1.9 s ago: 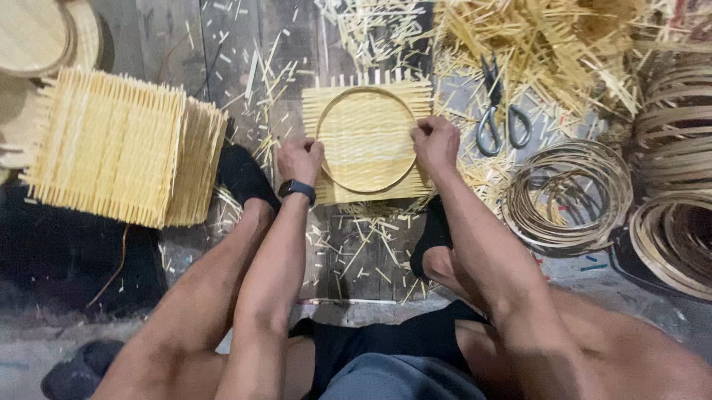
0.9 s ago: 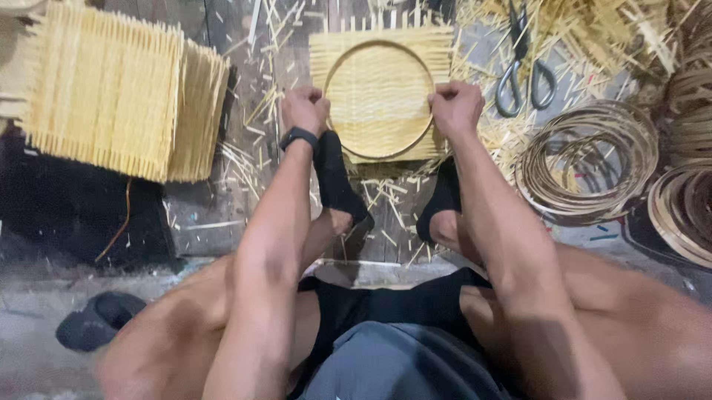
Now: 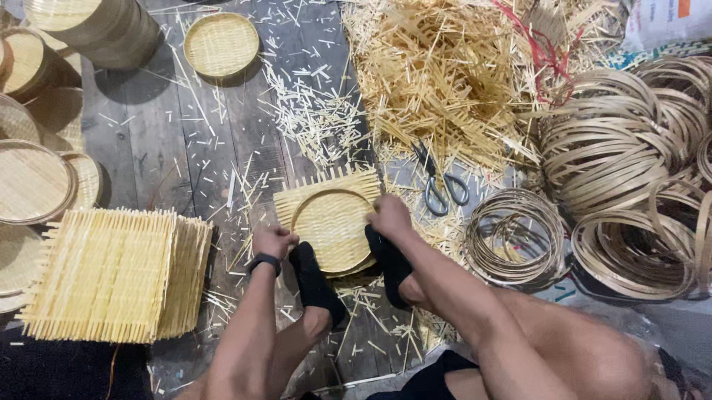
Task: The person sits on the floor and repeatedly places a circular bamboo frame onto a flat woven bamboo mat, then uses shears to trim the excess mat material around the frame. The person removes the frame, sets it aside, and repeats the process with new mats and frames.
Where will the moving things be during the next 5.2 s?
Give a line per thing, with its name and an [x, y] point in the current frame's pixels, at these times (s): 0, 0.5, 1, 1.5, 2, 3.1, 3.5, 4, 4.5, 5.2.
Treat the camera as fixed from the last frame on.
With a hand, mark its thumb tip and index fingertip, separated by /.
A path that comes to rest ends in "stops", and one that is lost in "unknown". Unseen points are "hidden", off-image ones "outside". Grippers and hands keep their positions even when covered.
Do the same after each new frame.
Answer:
bamboo hoop: [334, 230] [339, 232] [337, 229] [332, 229] [330, 230] [332, 234] [336, 228] [321, 188] [334, 229] [332, 214]
woven bamboo mat: [332, 224] [337, 229] [335, 226] [330, 232] [328, 233] [331, 239] [335, 226] [314, 185] [327, 231] [325, 219]
round wooden mold with handle: hidden hidden hidden hidden hidden hidden hidden [328, 196] [334, 227] [329, 216]
left hand: [296, 239]/[288, 235] [316, 187]/[316, 186] [314, 183]/[316, 184] [312, 180]/[311, 182] [315, 182]/[310, 190] [292, 215]/[294, 215] [292, 215]/[292, 218] [303, 190]/[295, 189] [330, 255]/[321, 231] [260, 227]/[242, 220]
right hand: [369, 218]/[377, 213] [322, 276]/[320, 237] [322, 272]/[319, 242] [326, 181]/[329, 184] [339, 178]/[344, 194] [300, 197]/[310, 183] [325, 273]/[316, 244] [391, 172]/[388, 163] [365, 225]/[378, 193] [327, 242]/[325, 190]

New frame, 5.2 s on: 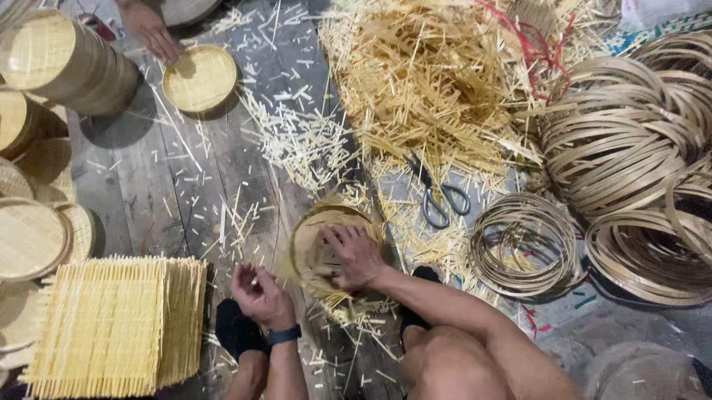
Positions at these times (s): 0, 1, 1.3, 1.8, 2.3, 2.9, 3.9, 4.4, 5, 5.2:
bamboo hoop: [333, 249] [336, 258] [336, 259] [325, 259] [324, 252] [325, 251] [329, 260] stops
woven bamboo mat: [330, 249] [336, 258] [336, 259] [325, 259] [322, 251] [323, 250] [329, 260] stops
round wooden mold with handle: [330, 251] [337, 257] [338, 258] [325, 257] [325, 250] [326, 249] [330, 260] [330, 263] [338, 266] [336, 264]
black metal shears: [432, 189] [427, 194] [426, 217] [411, 256] [374, 243] [375, 231] [371, 231] [379, 230] [369, 234] [376, 231]
left hand: [261, 271]/[243, 265] [347, 270]/[319, 234] [347, 270]/[320, 235] [340, 262]/[299, 243] [343, 254]/[298, 241] [345, 259]/[306, 236] [333, 283]/[331, 237] [352, 275]/[312, 247] [350, 285]/[322, 241] [346, 295]/[328, 241]
right hand: [331, 277]/[324, 226] [428, 223]/[440, 204] [429, 235]/[434, 229] [408, 273]/[427, 267] [385, 259]/[402, 247] [385, 243]/[403, 231] [386, 239]/[402, 225] [392, 243]/[408, 224] [382, 236]/[395, 228] [394, 236]/[403, 226]

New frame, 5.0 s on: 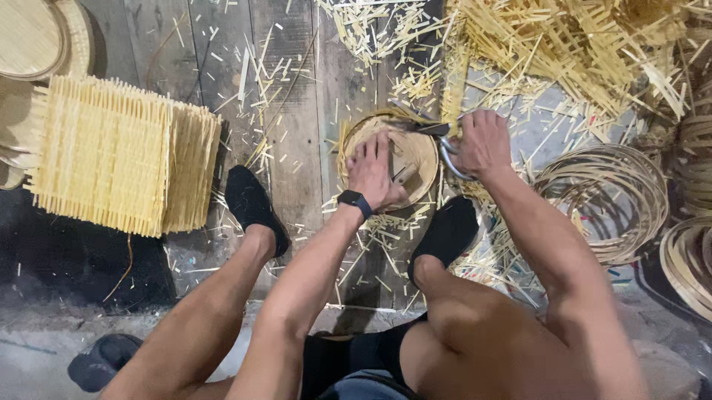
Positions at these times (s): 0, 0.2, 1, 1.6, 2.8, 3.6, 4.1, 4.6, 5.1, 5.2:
bamboo hoop: [389, 161] [387, 158] [390, 157] [391, 161] [387, 163] [408, 186] [405, 186] [421, 166] [416, 171] [423, 172]
woven bamboo mat: [389, 161] [387, 158] [390, 157] [391, 161] [387, 163] [408, 186] [405, 186] [421, 166] stops
round wooden mold with handle: [392, 162] [390, 160] [391, 159] [393, 162] [392, 163] [403, 178] [399, 174] [411, 149] [406, 151] [418, 158]
black metal shears: [442, 133] [453, 133] [456, 135] [440, 132] [512, 98] [522, 116] stops
left hand: [398, 188]/[382, 127] [390, 197]/[390, 129] [395, 190]/[385, 132] [378, 191]/[403, 139] [397, 194]/[395, 131] [402, 128]/[397, 123] [361, 160]/[359, 158] [380, 185]/[384, 185] [367, 179]/[364, 163] [376, 185]/[371, 162]
right hand: [454, 138]/[475, 133] [470, 144]/[485, 134] [466, 144]/[482, 128] [454, 143]/[471, 125] [505, 117]/[525, 115] [443, 151]/[449, 155] [442, 171]/[447, 174] [440, 178]/[439, 178] [443, 174]/[458, 160] [422, 183]/[446, 144]

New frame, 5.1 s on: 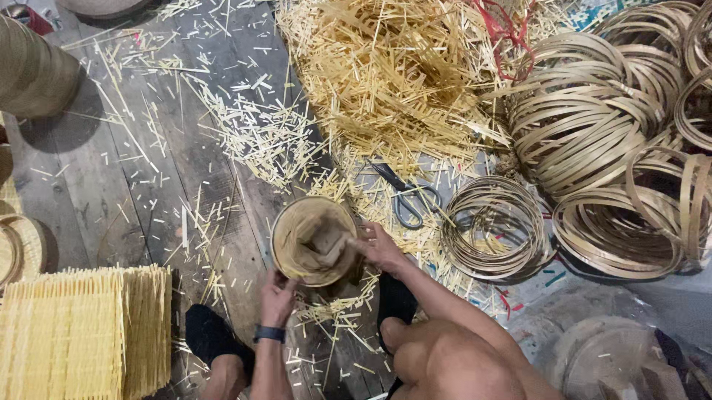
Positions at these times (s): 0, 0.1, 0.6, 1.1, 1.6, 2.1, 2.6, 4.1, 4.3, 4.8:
bamboo hoop: [316, 241] [315, 237] [309, 231] [280, 285] [136, 122] hidden hidden hidden hidden hidden
woven bamboo mat: [316, 241] [313, 235] [307, 231] [280, 285] [136, 122] hidden hidden hidden hidden hidden
round wooden mold with handle: [318, 240] [325, 239] [326, 237] [342, 244] [320, 251] [290, 239] [282, 241] hidden hidden hidden
woven bamboo mat: [61, 336] [61, 336] [61, 336] [61, 336] [61, 336] [61, 336] [77, 294] [270, 235] [267, 235] [278, 235]
woven bamboo mat: hidden hidden hidden hidden hidden hidden [82, 304] [111, 283] stops
left hand: [297, 275]/[290, 263] [302, 273]/[292, 258] [298, 232]/[297, 220] [258, 300]/[255, 294] [296, 250]/[297, 254] [97, 313]/[71, 321] [132, 309]/[128, 314] [265, 293]/[264, 270] [278, 298]/[273, 272] [249, 264]/[245, 262]
right hand: [350, 244]/[361, 232] [331, 253]/[342, 222] [325, 246]/[326, 233] [364, 238]/[351, 236] [335, 235]/[320, 239] [324, 245]/[321, 255] [320, 246]/[322, 255] [321, 215]/[308, 220] [310, 226]/[310, 216] [320, 224]/[325, 211]

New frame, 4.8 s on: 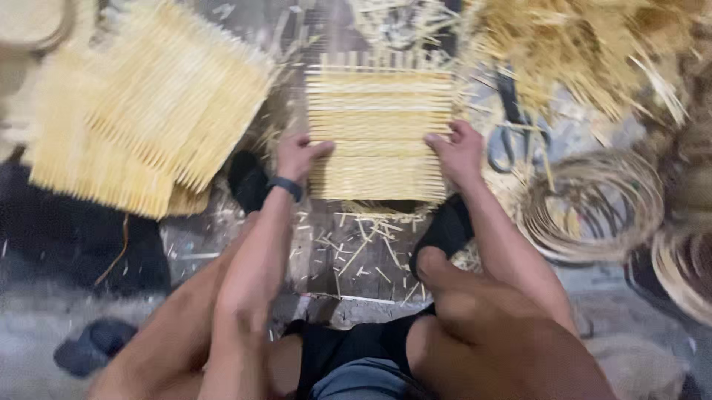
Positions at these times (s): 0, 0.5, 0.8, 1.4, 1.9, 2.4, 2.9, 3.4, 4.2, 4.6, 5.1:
bamboo hoop: hidden hidden [613, 214] [641, 190] [448, 153] [407, 139] [417, 133] [395, 163] [376, 138] [376, 140] [380, 147]
left hand: [331, 146]/[325, 141] [328, 146]/[309, 132] [301, 125]/[274, 114] [390, 139]/[381, 120] [346, 115]/[362, 136] [324, 113]/[328, 141] [392, 158]/[393, 155] [311, 114]/[322, 134] [324, 137]/[318, 133] [324, 141]/[316, 135] [325, 148]/[320, 143]
right hand: [428, 139]/[439, 125] [637, 209]/[668, 207] [670, 250]/[672, 254] outside [554, 105]/[523, 123] [502, 105]/[482, 142] [504, 126]/[462, 127] [476, 114]/[476, 152] [431, 135]/[434, 131] [431, 140]/[436, 135] [435, 150]/[441, 145]

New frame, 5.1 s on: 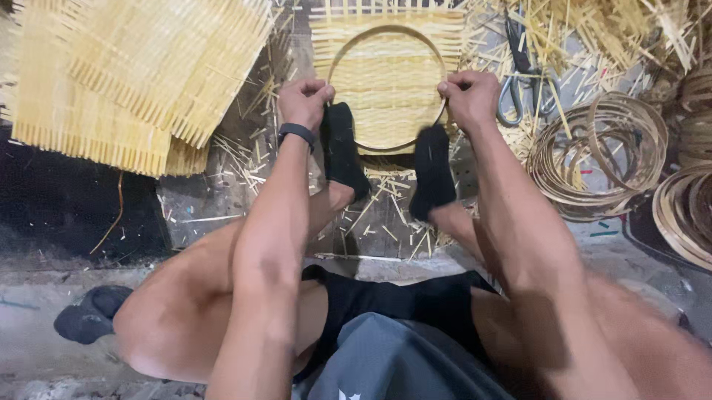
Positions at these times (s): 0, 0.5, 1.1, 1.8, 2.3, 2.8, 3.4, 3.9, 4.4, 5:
round wooden mold with handle: hidden hidden hidden hidden hidden hidden hidden [420, 44] [391, 98] [397, 102]
woven bamboo mat: [386, 82] [387, 71] [387, 79] [388, 78] [382, 96] [386, 104] [381, 115] [416, 31] [392, 96] [401, 100]
bamboo hoop: [387, 89] [390, 83] [388, 84] [389, 83] [383, 94] [386, 102] [383, 110] [417, 33] [394, 98] [402, 101]
left hand: [331, 93]/[325, 89] [377, 39]/[372, 15] [382, 32]/[379, 26] [381, 29]/[376, 28] [379, 31]/[376, 40] [381, 40]/[367, 41] [334, 83]/[339, 90] [406, 57]/[392, 16] [342, 140]/[343, 128] [347, 105]/[337, 86]
right hand: [443, 87]/[448, 83] [356, 151]/[367, 82] [359, 150]/[362, 104] [359, 151]/[360, 107] [400, 42]/[410, 47] [426, 7]/[412, 23] [342, 64]/[366, 61] [581, 70]/[592, 70] [371, 134]/[401, 53] [379, 131]/[400, 69]

